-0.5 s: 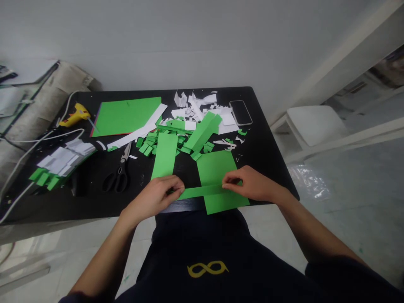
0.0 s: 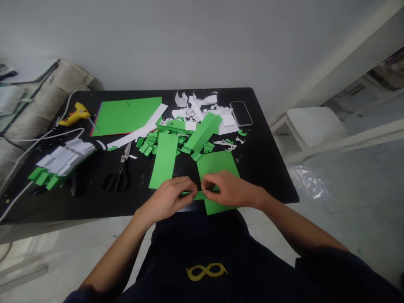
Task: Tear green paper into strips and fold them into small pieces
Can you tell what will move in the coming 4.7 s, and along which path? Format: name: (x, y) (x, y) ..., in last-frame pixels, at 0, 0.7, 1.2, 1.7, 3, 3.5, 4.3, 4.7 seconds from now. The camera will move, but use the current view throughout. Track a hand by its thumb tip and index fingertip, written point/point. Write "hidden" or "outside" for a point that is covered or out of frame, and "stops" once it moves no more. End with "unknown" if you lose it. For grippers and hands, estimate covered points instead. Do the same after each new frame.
folded green paper strip: (200, 195) (198, 193) (210, 189) (200, 196) (195, 188) (197, 198) (196, 190) (195, 198)
left hand: (195, 192)/(195, 196) (188, 190)/(186, 195) (169, 184)/(168, 190) (194, 192)/(194, 197) (174, 185)/(173, 189) (190, 194)/(191, 196) (178, 190)/(178, 193) (189, 193)/(189, 197)
right hand: (204, 192)/(205, 195) (203, 190)/(202, 186) (211, 186)/(212, 191) (203, 192)/(204, 196) (227, 186)/(228, 189) (202, 195)/(202, 194) (223, 175)/(223, 178) (199, 197)/(201, 201)

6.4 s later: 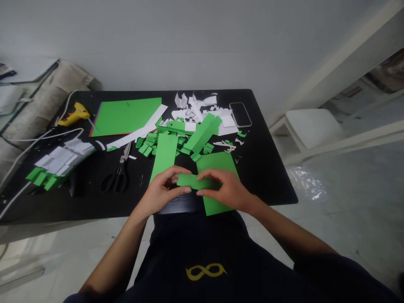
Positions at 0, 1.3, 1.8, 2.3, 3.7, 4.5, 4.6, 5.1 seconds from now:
folded green paper strip: (201, 183) (200, 184) (199, 184) (199, 184) (194, 175) (196, 182) (197, 186) (201, 191)
left hand: (192, 189)/(190, 175) (191, 191)/(190, 174) (190, 191)/(190, 174) (191, 189)/(191, 184) (176, 173)/(172, 175) (184, 175)/(175, 166) (188, 178)/(181, 166) (185, 170)/(182, 167)
right hand: (195, 194)/(197, 182) (198, 195)/(194, 179) (198, 197)/(193, 179) (199, 192)/(194, 181) (216, 181)/(218, 177) (207, 191)/(206, 175) (199, 196)/(197, 174) (189, 187)/(194, 179)

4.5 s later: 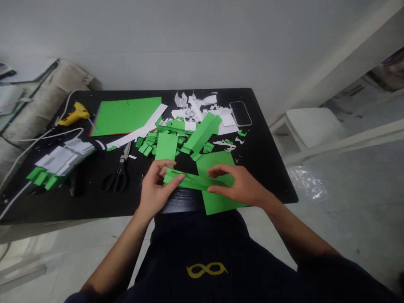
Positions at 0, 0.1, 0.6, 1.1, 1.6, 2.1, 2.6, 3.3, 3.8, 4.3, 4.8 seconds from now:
folded green paper strip: (196, 182) (197, 185) (201, 190) (198, 190) (193, 192) (191, 192) (189, 192) (179, 198) (177, 196) (175, 197) (173, 199)
left hand: (184, 175)/(175, 166) (188, 177)/(180, 165) (185, 169)/(182, 166) (190, 163)/(186, 167) (192, 161)/(187, 168) (194, 158)/(187, 166) (191, 155)/(186, 167) (197, 164)/(191, 173) (199, 163)/(192, 171) (197, 163)/(190, 172) (198, 167)/(194, 172)
right hand: (206, 191)/(206, 174) (198, 196)/(197, 173) (188, 186)/(194, 178) (187, 178)/(193, 177) (190, 175)/(192, 180) (192, 172)/(193, 179) (190, 171)/(191, 177) (196, 164)/(199, 167) (197, 164)/(199, 166) (197, 171)/(198, 162) (197, 173)/(198, 167)

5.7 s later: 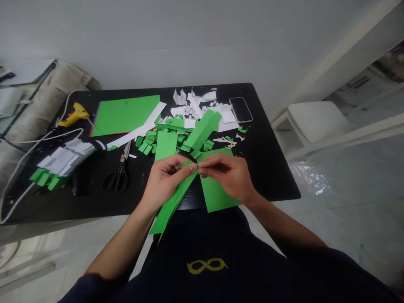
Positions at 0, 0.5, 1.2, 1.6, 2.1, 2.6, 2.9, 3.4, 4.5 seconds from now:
folded green paper strip: (175, 196) (177, 196) (177, 198) (181, 195) (182, 193) (202, 169) (195, 167) (207, 182) (215, 189)
left hand: (197, 165)/(193, 172) (197, 166)/(192, 174) (196, 169)/(186, 179) (197, 170)/(188, 182) (196, 176)/(186, 185) (187, 190)/(180, 196) (171, 173)/(166, 168) (192, 176)/(185, 164) (195, 173)/(191, 182)
right hand: (196, 172)/(200, 167) (195, 170)/(199, 172) (195, 169)/(199, 173) (194, 168)/(199, 175) (197, 166)/(201, 172) (223, 149)/(226, 155) (226, 168)/(229, 168) (188, 182)/(193, 186) (192, 177)/(201, 177)

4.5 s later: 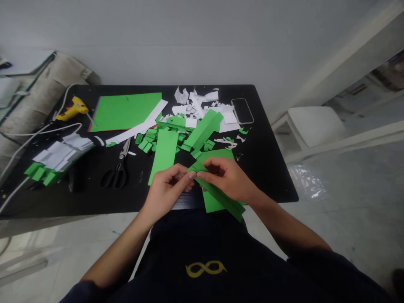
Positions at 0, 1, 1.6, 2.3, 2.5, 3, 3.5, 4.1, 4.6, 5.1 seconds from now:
folded green paper strip: (216, 189) (222, 196) (221, 194) (221, 194) (222, 195) (221, 195) (219, 192) stops
left hand: (196, 173)/(191, 182) (194, 173)/(193, 188) (193, 175)/(196, 172) (188, 174)/(192, 171) (192, 175)/(195, 174) (192, 173)/(191, 179) (192, 171)/(191, 179) (195, 171)/(194, 177) (189, 166)/(191, 176) (193, 169)/(190, 178)
right hand: (193, 176)/(202, 176) (195, 175)/(208, 179) (194, 177)/(205, 178) (195, 174)/(206, 178) (194, 175)/(205, 179) (193, 176)/(204, 178) (192, 178)/(196, 186) (191, 180)/(197, 187) (191, 181)/(196, 188) (190, 183)/(196, 192)

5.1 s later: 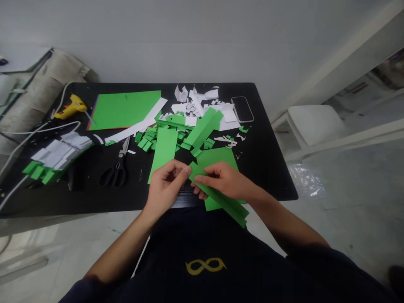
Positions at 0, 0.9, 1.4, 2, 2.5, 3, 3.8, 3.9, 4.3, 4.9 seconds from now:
folded green paper strip: (217, 192) (205, 185) (205, 182) (203, 180) (203, 180) (199, 180) (197, 181) (197, 181) (196, 181) (181, 176)
left hand: (193, 168)/(190, 176) (193, 173)/(187, 182) (196, 172)/(191, 183) (193, 173)/(189, 181) (193, 173)/(187, 182) (193, 176)/(188, 187) (197, 181)/(192, 191) (197, 181)/(192, 191) (194, 179)/(189, 190) (178, 173)/(175, 185)
right hand: (190, 182)/(196, 190) (191, 187)/(197, 193) (193, 185)/(198, 190) (196, 184)/(197, 194) (195, 184)/(198, 194) (196, 187)/(198, 196) (195, 185)/(198, 197) (195, 186)/(198, 198) (195, 187)/(199, 199) (204, 189)/(210, 200)

